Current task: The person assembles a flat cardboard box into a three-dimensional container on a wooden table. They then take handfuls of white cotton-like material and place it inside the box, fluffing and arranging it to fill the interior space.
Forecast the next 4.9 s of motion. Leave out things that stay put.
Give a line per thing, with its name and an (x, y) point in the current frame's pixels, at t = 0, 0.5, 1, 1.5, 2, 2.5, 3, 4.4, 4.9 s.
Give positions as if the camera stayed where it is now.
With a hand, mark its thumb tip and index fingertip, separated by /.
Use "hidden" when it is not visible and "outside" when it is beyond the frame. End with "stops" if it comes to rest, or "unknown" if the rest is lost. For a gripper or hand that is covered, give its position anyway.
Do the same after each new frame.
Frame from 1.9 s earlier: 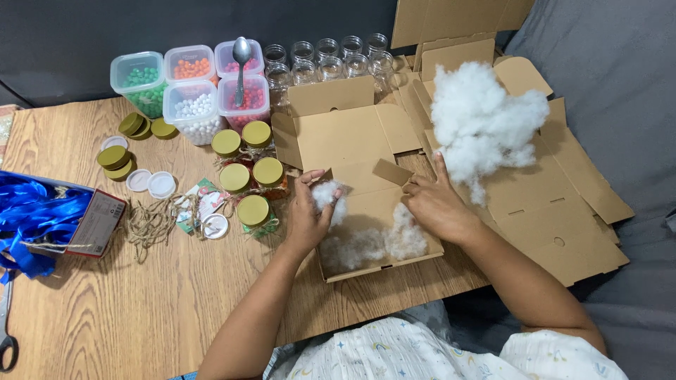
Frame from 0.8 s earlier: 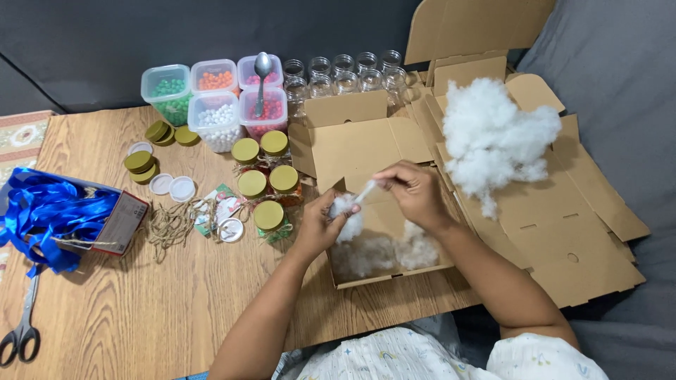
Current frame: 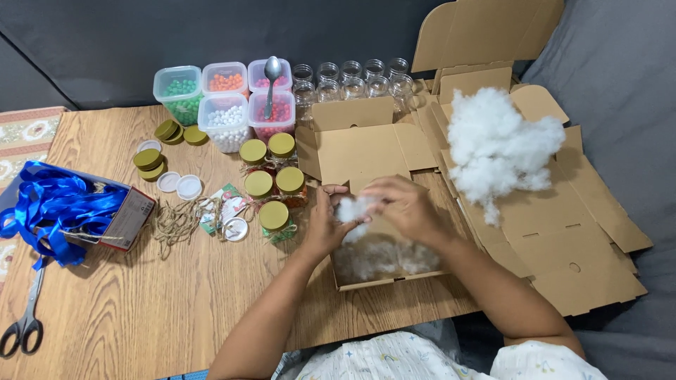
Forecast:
handful of white cotton stuffing: (353, 213) (346, 213) (337, 207) (338, 209) (346, 216) (349, 214) (345, 216) (341, 215) (313, 206)
left hand: (364, 216)/(343, 190) (360, 210)/(339, 191) (350, 200)/(322, 185) (353, 202)/(323, 185) (356, 211)/(343, 199) (346, 215)/(350, 208) (351, 215)/(349, 206) (355, 209)/(342, 206) (315, 180)/(308, 191)
right hand: (366, 210)/(363, 198) (406, 184)/(403, 182) (402, 251)/(392, 230) (406, 250)/(395, 238) (360, 221)/(354, 200) (361, 196)/(362, 197) (350, 212)/(348, 205) (389, 186)/(383, 176) (399, 188)/(400, 180)

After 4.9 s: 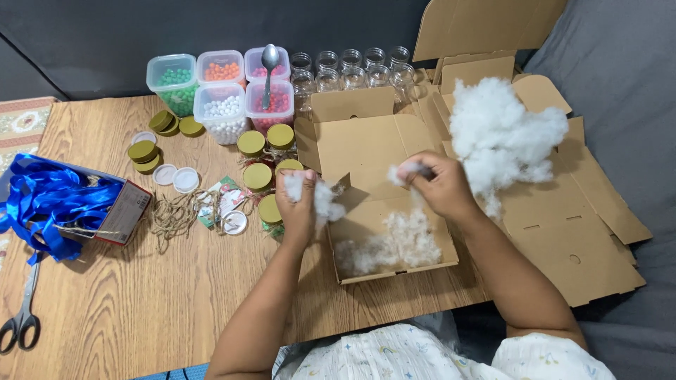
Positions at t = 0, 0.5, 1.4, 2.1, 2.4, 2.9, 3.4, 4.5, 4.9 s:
handful of white cotton stuffing: (314, 195) (315, 195) (321, 195) (344, 195) (334, 191) stops
left hand: (316, 168)/(308, 180) (315, 170)/(308, 181) (323, 174)/(312, 179) (350, 202)/(343, 193) (345, 197)/(340, 187) (353, 201)/(334, 186) (352, 202)/(331, 185) (358, 205)/(338, 186) (357, 206)/(333, 183)
right hand: (402, 177)/(402, 169) (383, 235)/(372, 225) (393, 221)/(382, 218) (367, 199)/(365, 195) (394, 161)/(395, 156) (354, 205)/(352, 182) (381, 184)/(381, 183) (364, 201)/(357, 188) (379, 188)/(374, 177)

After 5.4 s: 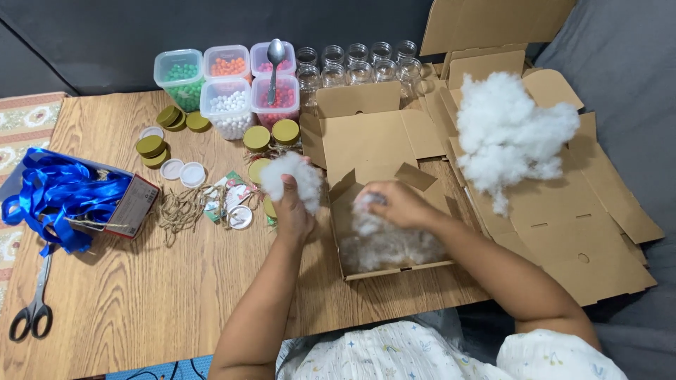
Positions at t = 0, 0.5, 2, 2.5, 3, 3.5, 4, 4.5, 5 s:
handful of white cotton stuffing: (293, 178) (298, 180) (353, 189) (351, 188) (351, 194) (354, 193) (355, 192) (344, 195) (333, 188)
left hand: (286, 174)/(299, 159) (298, 177)/(304, 161) (359, 195)/(357, 181) (356, 192)/(352, 183) (362, 201)/(354, 193) (363, 201)/(352, 185) (367, 204)/(353, 187) (360, 194)/(347, 185) (348, 181)/(333, 178)
right hand: (372, 213)/(361, 204) (360, 222)/(348, 205) (366, 195)/(362, 192) (390, 170)/(383, 163) (369, 189)/(366, 185) (363, 193)/(362, 181) (371, 196)/(373, 175) (413, 168)/(412, 156) (400, 210)/(397, 201)

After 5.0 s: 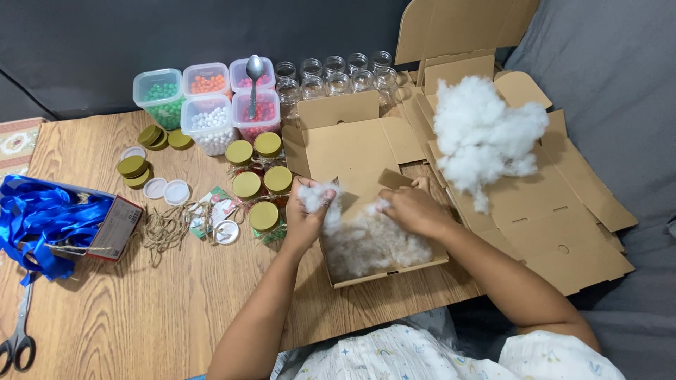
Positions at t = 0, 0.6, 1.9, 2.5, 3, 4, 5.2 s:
handful of white cotton stuffing: (319, 199) (318, 200) (320, 201) (327, 203) (326, 205) (326, 205) (333, 208)
left hand: (333, 192)/(319, 190) (335, 192)/(319, 191) (335, 193)/(318, 190) (339, 198)/(332, 194) (345, 205)/(336, 203) (347, 205)/(344, 199) (358, 211)/(353, 198)
right hand: (387, 217)/(383, 208) (390, 208)/(388, 208) (402, 206)/(395, 212) (345, 218)/(336, 200) (377, 191)/(368, 187) (376, 195)/(375, 183) (361, 206)/(360, 197)

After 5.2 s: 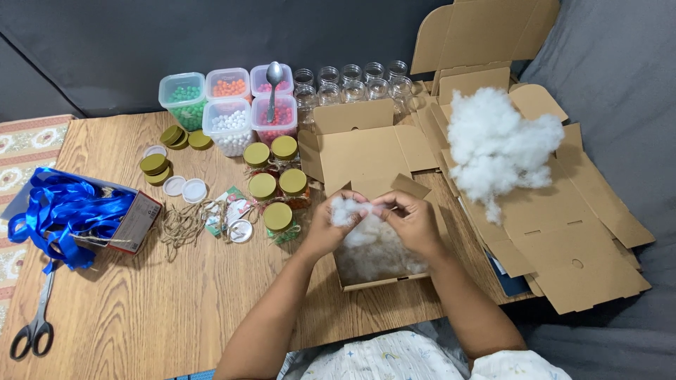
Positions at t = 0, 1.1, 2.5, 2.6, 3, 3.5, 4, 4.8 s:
handful of white cotton stuffing: (345, 210) (332, 203) (343, 206) (347, 208) (345, 207) (349, 211) (352, 210) (355, 216)
left hand: (371, 214)/(366, 201) (357, 199)/(346, 186) (332, 201)/(327, 181) (342, 202)/(338, 187) (350, 204)/(351, 201) (359, 210)/(346, 193) (348, 204)/(342, 189) (361, 213)/(349, 185)
right hand: (374, 209)/(373, 200) (408, 215)/(392, 216) (394, 188)/(385, 180) (375, 201)/(368, 185) (374, 197)/(372, 194) (362, 207)/(359, 205) (359, 218)/(354, 198) (357, 215)/(352, 212)

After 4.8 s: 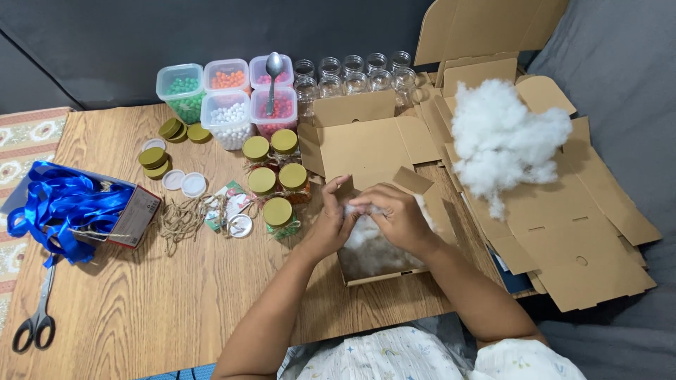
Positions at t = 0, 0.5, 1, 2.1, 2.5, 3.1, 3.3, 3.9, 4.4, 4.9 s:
handful of white cotton stuffing: (354, 209) (338, 208) (343, 201) (323, 198) (322, 198) (338, 189) (340, 193) (338, 195) stops
left hand: (360, 205)/(348, 177) (341, 193)/(350, 178) (359, 201)/(357, 191) (328, 181)/(323, 172) (325, 181)/(320, 170) (344, 193)/(334, 178) (363, 207)/(342, 175) (357, 202)/(347, 183) (354, 199)/(346, 189) (353, 201)/(349, 188)
right hand: (355, 208)/(350, 204) (381, 189)/(380, 186) (366, 200)/(363, 190) (376, 223)/(372, 217) (386, 229)/(377, 227) (354, 191)/(352, 184) (349, 186)/(350, 179) (361, 192)/(360, 187) (374, 181)/(374, 176) (385, 176)/(386, 164)

